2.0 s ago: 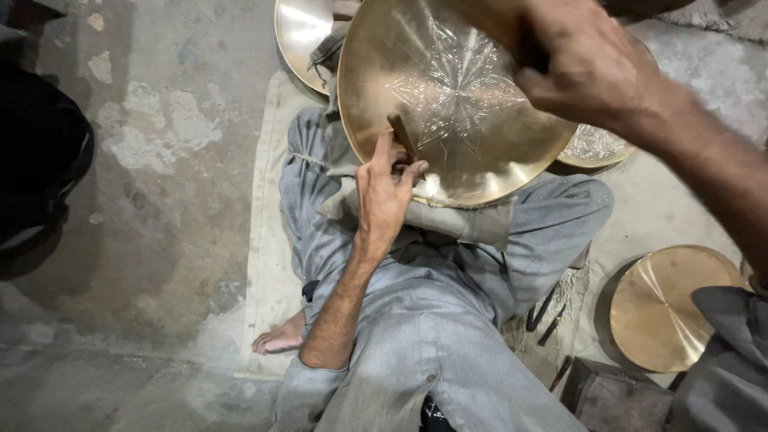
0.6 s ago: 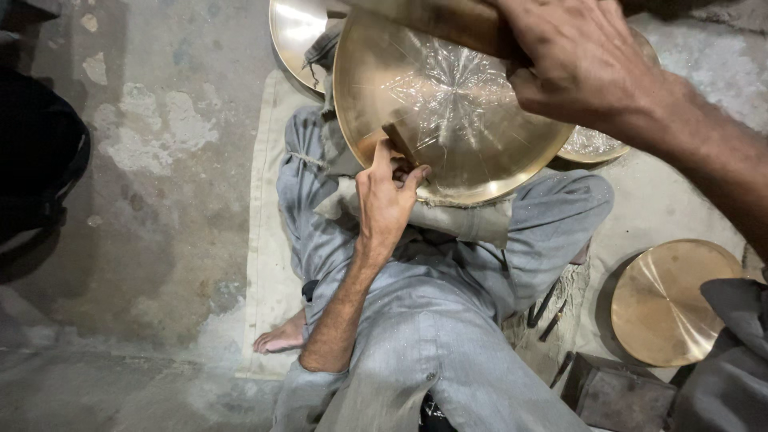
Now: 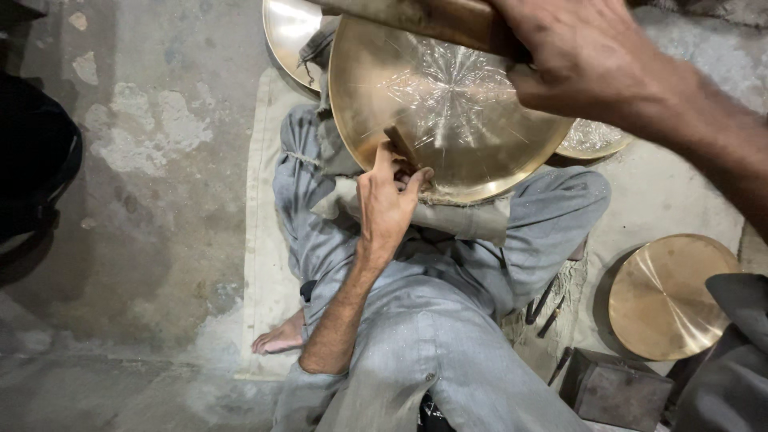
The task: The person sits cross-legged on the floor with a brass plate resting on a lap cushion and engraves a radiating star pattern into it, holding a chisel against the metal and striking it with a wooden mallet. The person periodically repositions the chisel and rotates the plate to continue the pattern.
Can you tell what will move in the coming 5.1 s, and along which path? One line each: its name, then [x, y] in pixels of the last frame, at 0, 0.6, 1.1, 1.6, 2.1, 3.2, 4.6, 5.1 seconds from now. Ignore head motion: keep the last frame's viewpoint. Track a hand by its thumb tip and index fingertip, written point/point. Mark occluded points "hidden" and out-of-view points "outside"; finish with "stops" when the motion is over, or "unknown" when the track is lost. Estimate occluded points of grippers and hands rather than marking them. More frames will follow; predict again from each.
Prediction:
wooden mallet stick: [468, 24] [528, 52] [461, 44] [494, 68] [514, 79] [612, 28] [563, 50] [603, 38]
small engraving chisel: [403, 150] [398, 154] [398, 157] [400, 162] [400, 163] [354, 137] [435, 80] [439, 85]
left hand: [429, 169]/[404, 149] [427, 169]/[401, 149] [429, 171]/[400, 153] [433, 177]/[402, 162] [435, 178]/[404, 163] [390, 142]/[359, 124] [434, 106]/[440, 59] [433, 108]/[445, 64]
right hand: [529, 47]/[484, 7] [533, 57]/[490, 35] [516, 54]/[468, 34] [524, 60]/[483, 49] [505, 80]/[475, 68] [580, 75]/[621, 18] [556, 122]/[589, 69] [595, 82]/[616, 11]

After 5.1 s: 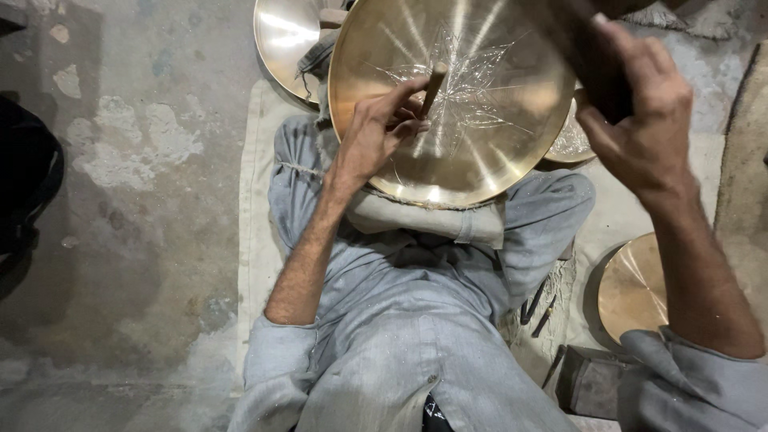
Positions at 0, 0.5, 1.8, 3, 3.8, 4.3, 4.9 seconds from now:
wooden mallet stick: [588, 50] [564, 48] [539, 54] [571, 57] [597, 85] [564, 125] [598, 104]
small engraving chisel: [431, 96] [428, 92] [411, 101] [428, 107] [445, 120] [452, 124] [449, 127]
left hand: [424, 118]/[436, 75] [420, 118]/[426, 77] [415, 124]/[406, 87] [414, 135]/[422, 93] [431, 145]/[447, 104] [432, 156]/[448, 111] [432, 159]/[447, 113]
right hand: [582, 92]/[601, 25] [590, 85]/[585, 23] [560, 56]/[533, 19] [565, 87]/[568, 32] [571, 125]/[598, 77] [571, 153]/[587, 110] [562, 162]/[594, 110]

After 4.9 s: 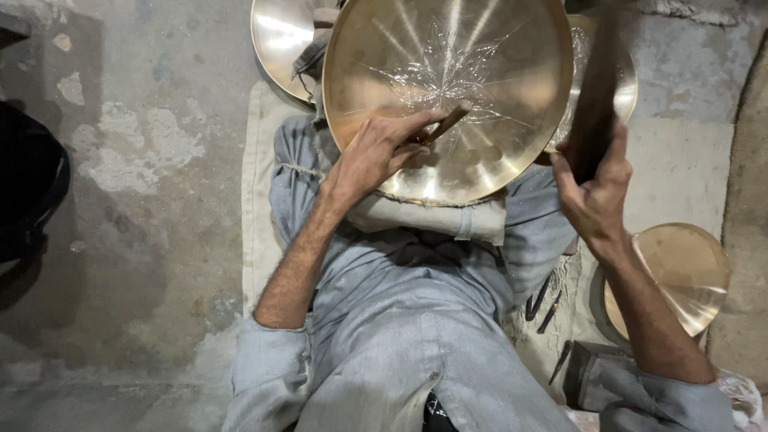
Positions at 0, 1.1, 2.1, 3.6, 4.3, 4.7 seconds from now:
wooden mallet stick: [596, 96] [601, 82] [572, 88] [584, 70] [530, 94] [548, 53]
small engraving chisel: [445, 124] [441, 125] [430, 120] [421, 122] [410, 123] [401, 129]
left hand: [429, 157]/[443, 110] [426, 159]/[435, 113] [419, 152]/[425, 105] [414, 156]/[414, 113] [410, 156]/[402, 114] [410, 160]/[391, 116]
right hand: [561, 156]/[592, 102] [557, 150]/[579, 94] [549, 157]/[591, 83] [550, 144]/[565, 78] [554, 118]/[536, 68] [548, 109]/[546, 46]

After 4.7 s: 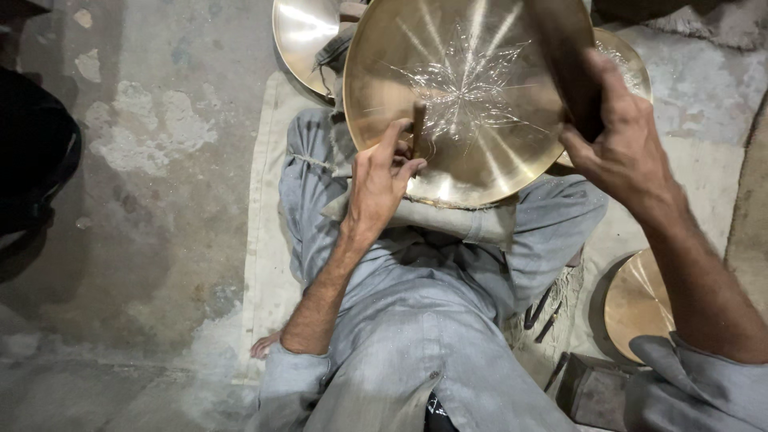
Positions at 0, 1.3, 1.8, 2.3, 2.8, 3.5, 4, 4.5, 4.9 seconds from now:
wooden mallet stick: [571, 66] [575, 65] [572, 62] [570, 73] [550, 78] [557, 65] [531, 43] [509, 57] [529, 65]
small engraving chisel: [418, 131] [430, 99] [425, 98] [420, 99] [414, 103] [402, 109] [393, 113] [393, 121] [387, 124]
left hand: [424, 162]/[408, 117] [416, 126]/[428, 79] [412, 127]/[421, 88] [413, 127]/[410, 83] [411, 133]/[405, 87] [404, 136]/[391, 96] [402, 139]/[381, 97] [400, 145]/[381, 110] [406, 144]/[381, 116]
right hand: [566, 121]/[569, 59] [573, 125]/[587, 64] [570, 108]/[583, 48] [571, 99]/[582, 55] [568, 100]/[568, 43] [560, 94]/[539, 41] [538, 73]/[522, 26] [546, 71]/[515, 17] [543, 83]/[502, 44]

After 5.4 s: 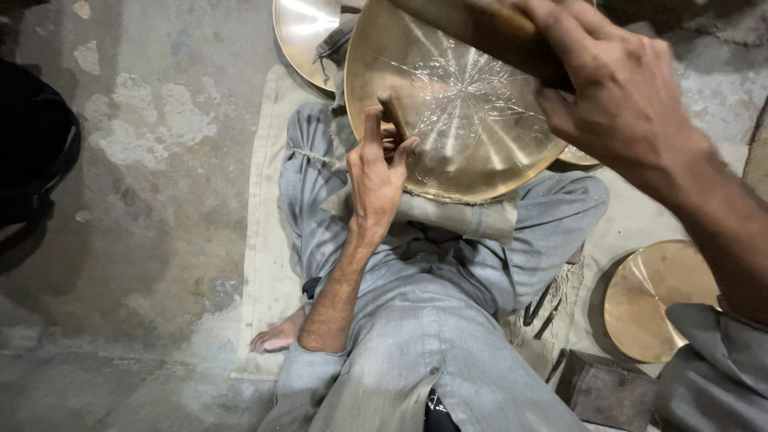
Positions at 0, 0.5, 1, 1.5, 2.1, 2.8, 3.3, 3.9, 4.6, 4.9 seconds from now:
wooden mallet stick: [510, 38] [574, 56] [560, 71] [559, 85] [545, 72] [551, 54] [536, 46] [538, 44] [561, 95] [656, 140]
small engraving chisel: [394, 120] [424, 111] [427, 111] [420, 115] [411, 120] [409, 121] [409, 125] [408, 127] [410, 133] [413, 90]
left hand: [412, 139]/[390, 113] [416, 142]/[417, 94] [417, 143]/[418, 98] [417, 145]/[415, 99] [414, 149]/[400, 103] [416, 151]/[400, 109] [418, 153]/[400, 112] [420, 154]/[401, 114] [414, 146]/[410, 112] [427, 122]/[403, 69]
right hand: [539, 83]/[521, 25] [578, 87]/[579, 22] [572, 95]/[567, 42] [582, 102]/[562, 53] [571, 89]/[550, 39] [553, 91]/[544, 61] [568, 69]/[554, 35] [563, 76]/[550, 34] [590, 111]/[561, 71] [546, 182]/[584, 148]

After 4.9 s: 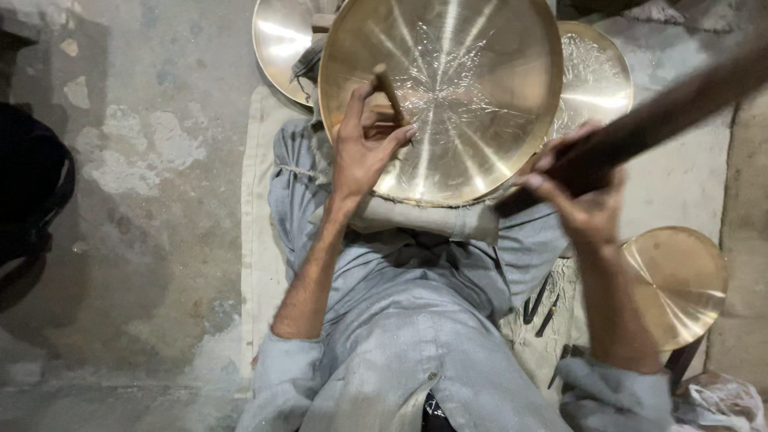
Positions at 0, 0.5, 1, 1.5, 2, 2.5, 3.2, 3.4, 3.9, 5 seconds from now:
wooden mallet stick: [636, 130] [620, 108] [555, 99] [606, 93] [631, 85] [631, 76] [581, 114] [557, 124] [554, 133] [573, 122]
small engraving chisel: [391, 98] [450, 97] [456, 100] [465, 101] [472, 102] [468, 102] [483, 112] [483, 115] [482, 122] [474, 118]
left hand: [409, 128]/[380, 78] [448, 125]/[454, 76] [446, 121]/[462, 75] [453, 123]/[473, 83] [457, 129]/[480, 87] [457, 121]/[478, 79] [451, 135]/[480, 98] [452, 131]/[486, 104] [453, 126]/[493, 105] [445, 141]/[476, 97]
right hand: [531, 180]/[565, 143] [573, 169]/[604, 127] [577, 139]/[596, 97] [593, 122]/[612, 66] [609, 133]/[636, 81] [602, 132]/[620, 83] [588, 142]/[601, 96] [584, 160]/[588, 111] [574, 177]/[585, 126] [589, 144]/[586, 107]

